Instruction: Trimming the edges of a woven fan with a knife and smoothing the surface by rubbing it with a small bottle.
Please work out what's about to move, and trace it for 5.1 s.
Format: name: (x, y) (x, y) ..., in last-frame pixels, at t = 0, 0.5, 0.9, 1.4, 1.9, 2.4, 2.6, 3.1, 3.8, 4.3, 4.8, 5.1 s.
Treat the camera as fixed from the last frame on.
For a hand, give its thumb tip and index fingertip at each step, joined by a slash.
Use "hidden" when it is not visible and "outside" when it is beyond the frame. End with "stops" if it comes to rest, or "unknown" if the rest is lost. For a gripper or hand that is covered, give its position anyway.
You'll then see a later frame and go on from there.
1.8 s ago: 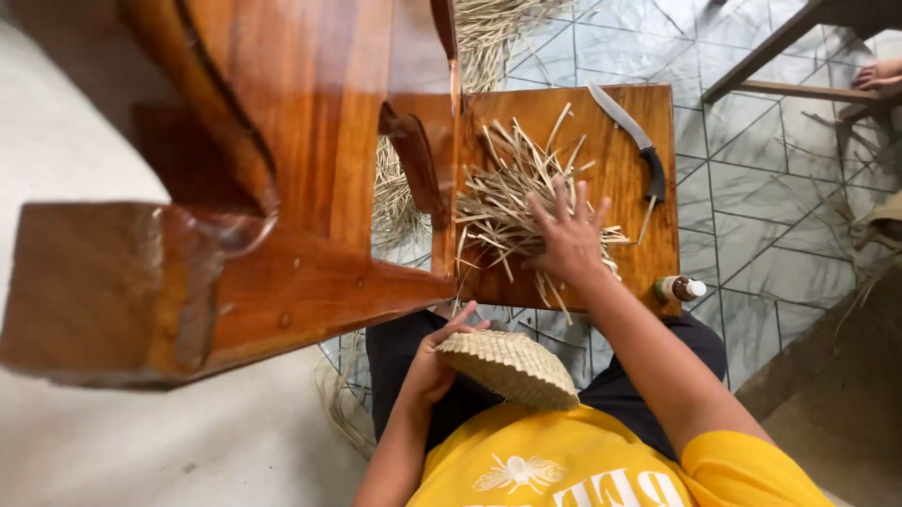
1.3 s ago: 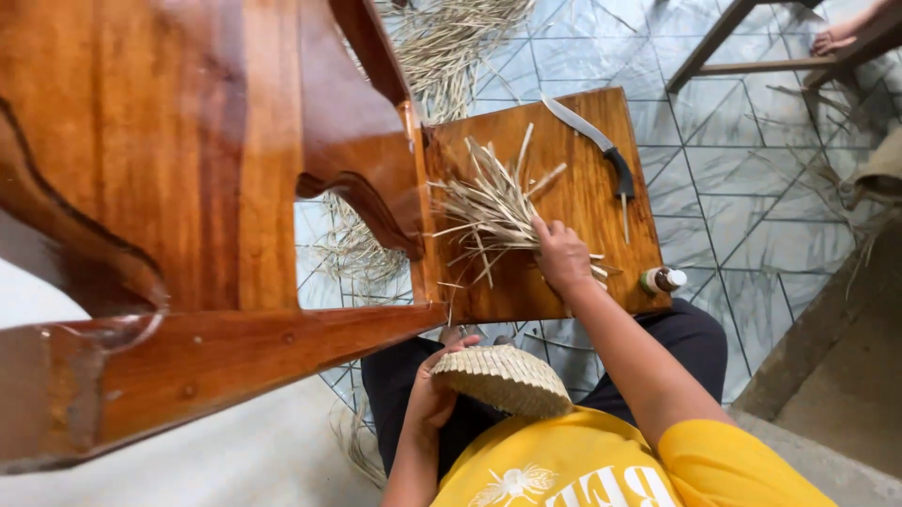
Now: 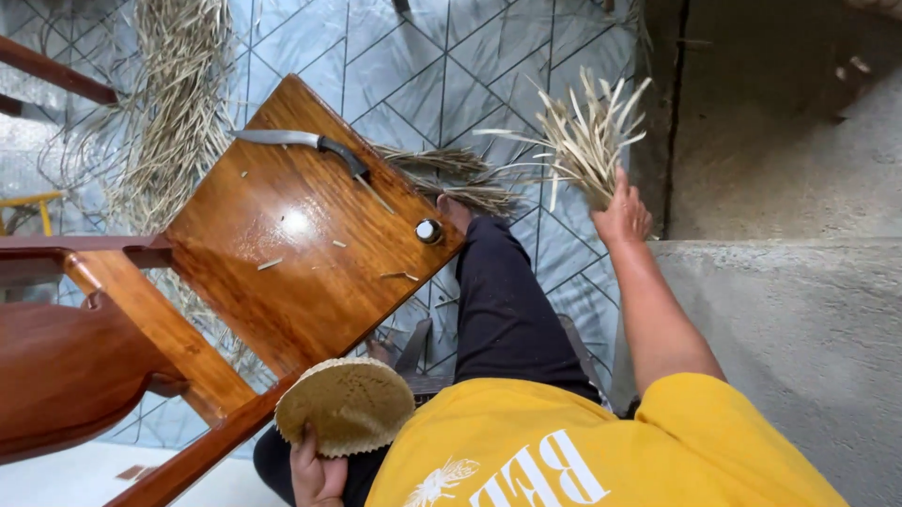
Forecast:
bunch of dry straw trimmings: (589, 141) (531, 193) stops
round woven straw fan: (345, 406) (375, 417) (348, 441) (317, 431) (315, 441) (296, 428) (301, 428) (326, 433) (344, 435) (316, 328) (321, 339) (321, 339)
black-handled knife: (307, 141) (307, 141) (307, 141) (307, 141) (329, 157) (302, 197) (312, 205) (294, 239) (242, 302) stops
varnished wooden chair: (240, 296) (240, 296) (240, 296) (240, 296) (240, 296) (240, 296) (240, 296) (240, 296) (240, 296) (240, 296) (275, 320) (279, 316)
left hand: (309, 427)/(313, 408) (365, 436)/(363, 407) (337, 480)/(317, 462) (282, 377)/(289, 357) (281, 381)/(288, 358) (272, 391)/(269, 384) (273, 400)/(270, 391) (292, 424)/(289, 411) (343, 444)/(340, 434) (328, 319)/(319, 316) (352, 392)/(343, 374) (346, 397)/(336, 383)
right hand: (595, 208)/(619, 163) (456, 219)/(446, 211) (379, 259)/(382, 215) (227, 161)/(207, 130) (380, 186)/(396, 165) (360, 220)/(374, 198) (368, 230)/(380, 212) (342, 269)/(354, 252) (405, 306)/(404, 300) (488, 271)/(488, 256) (463, 223)/(472, 206) (498, 222)/(501, 213)

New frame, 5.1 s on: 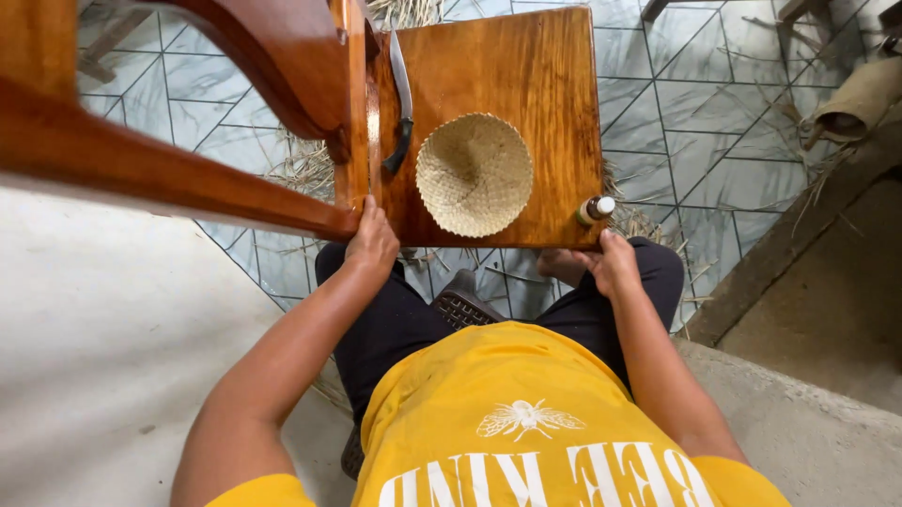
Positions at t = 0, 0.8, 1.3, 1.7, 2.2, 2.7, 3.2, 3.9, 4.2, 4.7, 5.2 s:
round woven straw fan: (475, 175) (474, 151) (479, 134) (468, 133) (469, 130) (467, 128) (466, 133) (453, 125) (455, 131) (456, 126) (448, 142)
small brown bottle with white cap: (595, 210) (571, 178) (541, 136) (526, 140) (521, 125) (515, 109) (506, 98) (501, 115) (501, 122) (501, 124) (505, 138)
varnished wooden chair: (388, 134) (361, 133) stops
left hand: (382, 243)/(382, 226) (512, 166)/(480, 127) (512, 169)/(505, 127) (514, 155)/(502, 118) (513, 157)/(501, 119) (513, 161)/(497, 117) (512, 162)/(497, 124) (498, 143)/(487, 105) (497, 147)/(486, 114) (496, 145)/(486, 113) (479, 150)/(483, 119)
right hand: (609, 227)/(611, 224) (561, 166)/(566, 162) (541, 118)/(534, 128) (530, 121)/(520, 134) (530, 104)/(514, 125) (520, 87)/(506, 110) (506, 76)/(498, 100) (508, 95)/(498, 111) (505, 103)/(498, 118) (506, 108)/(496, 123) (504, 123)/(498, 136)

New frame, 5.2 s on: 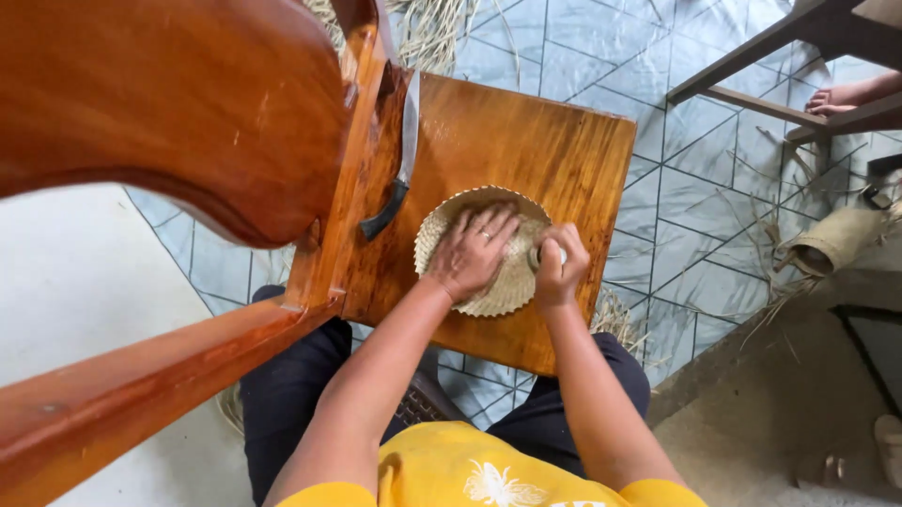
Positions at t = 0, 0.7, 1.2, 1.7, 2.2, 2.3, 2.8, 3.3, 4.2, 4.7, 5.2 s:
small brown bottle with white cap: (545, 256) (543, 277) (548, 281) (545, 219) (544, 220) (541, 246) (540, 214) (532, 194) (542, 275) (543, 255) (548, 246)
left hand: (508, 247)/(521, 215) (521, 248)/(526, 209) (519, 249)/(521, 208) (523, 250)/(518, 205) (521, 262)/(526, 218) (499, 253)/(509, 212) (524, 255)/(520, 209) (524, 251)/(512, 205) (527, 254)/(527, 211) (525, 250)/(514, 203) (507, 260)/(520, 222)
right hand: (549, 239)/(536, 248) (550, 260)/(535, 268) (559, 268)/(541, 273) (548, 200)/(533, 210) (543, 201)/(534, 215) (543, 227)/(531, 239) (546, 192)/(532, 203) (533, 173)/(521, 183) (555, 261)/(540, 264) (554, 238)/(538, 246) (557, 228)/(543, 237)

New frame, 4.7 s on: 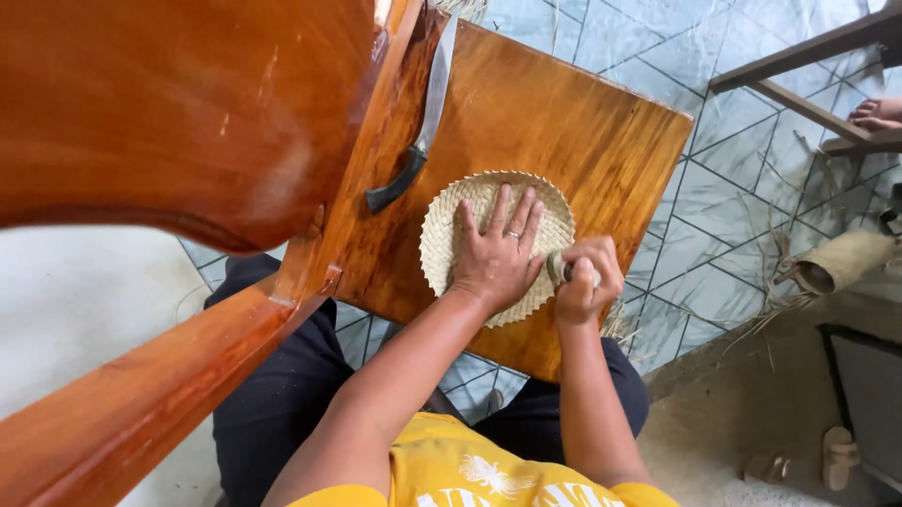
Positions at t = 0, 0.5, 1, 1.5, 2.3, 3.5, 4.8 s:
round woven straw fan: (498, 248) (493, 247) (494, 249) (493, 245) (497, 265) stops
small brown bottle with white cap: (568, 270) (572, 260) (570, 243) (562, 234) (564, 319) (562, 318) (556, 333)
left hand: (542, 255)/(540, 204) (522, 264)/(543, 226) (546, 260)/(546, 208) (542, 259)/(535, 202) (536, 268)/(537, 226) (520, 270)/(533, 249) (523, 269)/(531, 228)
right hand: (584, 256)/(562, 259) (586, 244)/(568, 249) (585, 222)/(568, 228) (573, 212)/(560, 222) (578, 307)/(558, 304) (572, 304)/(558, 306) (566, 321)/(551, 322)

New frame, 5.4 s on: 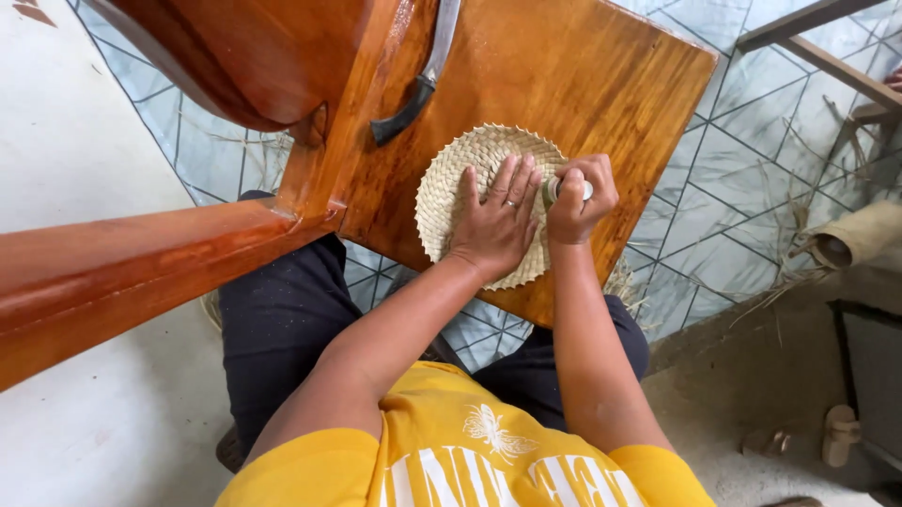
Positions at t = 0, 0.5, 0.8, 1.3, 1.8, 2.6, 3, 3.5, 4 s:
round woven straw fan: (493, 206) (495, 210) (495, 224) (489, 217) (495, 210) (489, 214) (492, 212) (493, 210) (492, 200)
small brown bottle with white cap: (564, 190) (562, 236) (554, 278) (554, 197) (562, 249) (548, 215) (556, 260) (603, 230) (579, 225)
left hand: (536, 220)/(536, 174) (496, 159)/(501, 129) (525, 235)/(522, 190) (526, 232)/(525, 185) (502, 187)/(520, 161) (515, 221)/(509, 172) (518, 222)/(512, 171) (518, 221)/(529, 177) (543, 177)/(548, 175)
right hand: (573, 167)/(557, 178) (573, 222)/(559, 223) (564, 264)/(550, 266) (563, 176)/(549, 185) (569, 236)/(556, 235) (559, 195)/(545, 203) (565, 244)/(547, 250) (645, 220)/(614, 224) (599, 207)/(579, 211)

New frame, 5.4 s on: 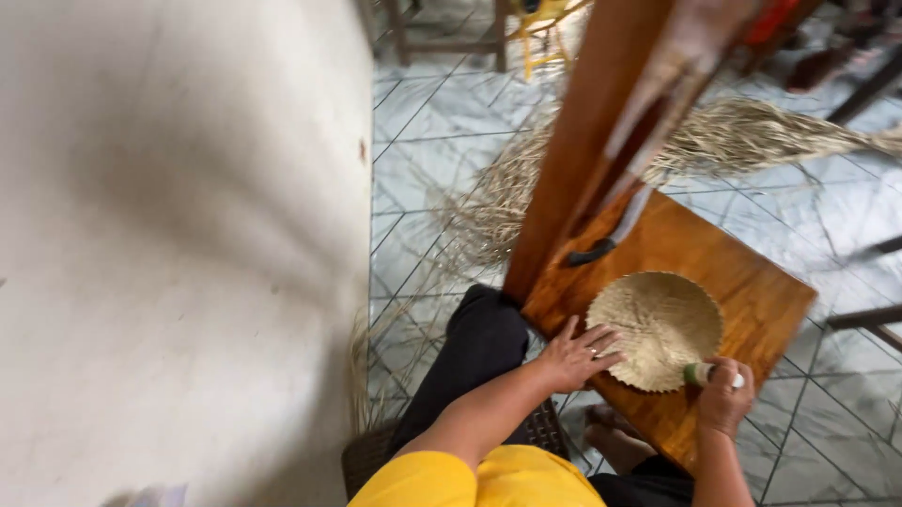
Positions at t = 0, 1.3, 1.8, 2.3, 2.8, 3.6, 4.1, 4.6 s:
round woven straw fan: (654, 331) (628, 310) (611, 324) (603, 318) (614, 312) (666, 292) (610, 314) (615, 313)
small brown bottle with white cap: (709, 375) (681, 395) (670, 369) (666, 332) (658, 372) (661, 375) (657, 368) (665, 318)
left hand: (584, 367)/(621, 352) (642, 346)/(639, 306) (634, 337)/(645, 303) (633, 333)/(642, 299) (660, 342)/(683, 321) (721, 292)/(728, 291) (613, 317)/(615, 282) (623, 321)/(625, 285)
right hand: (729, 363)/(712, 362) (686, 384)/(672, 376) (684, 360)/(662, 358) (674, 316)/(654, 322) (663, 362)/(643, 363) (660, 363)/(645, 364) (665, 358)/(641, 359) (669, 302)/(651, 311)

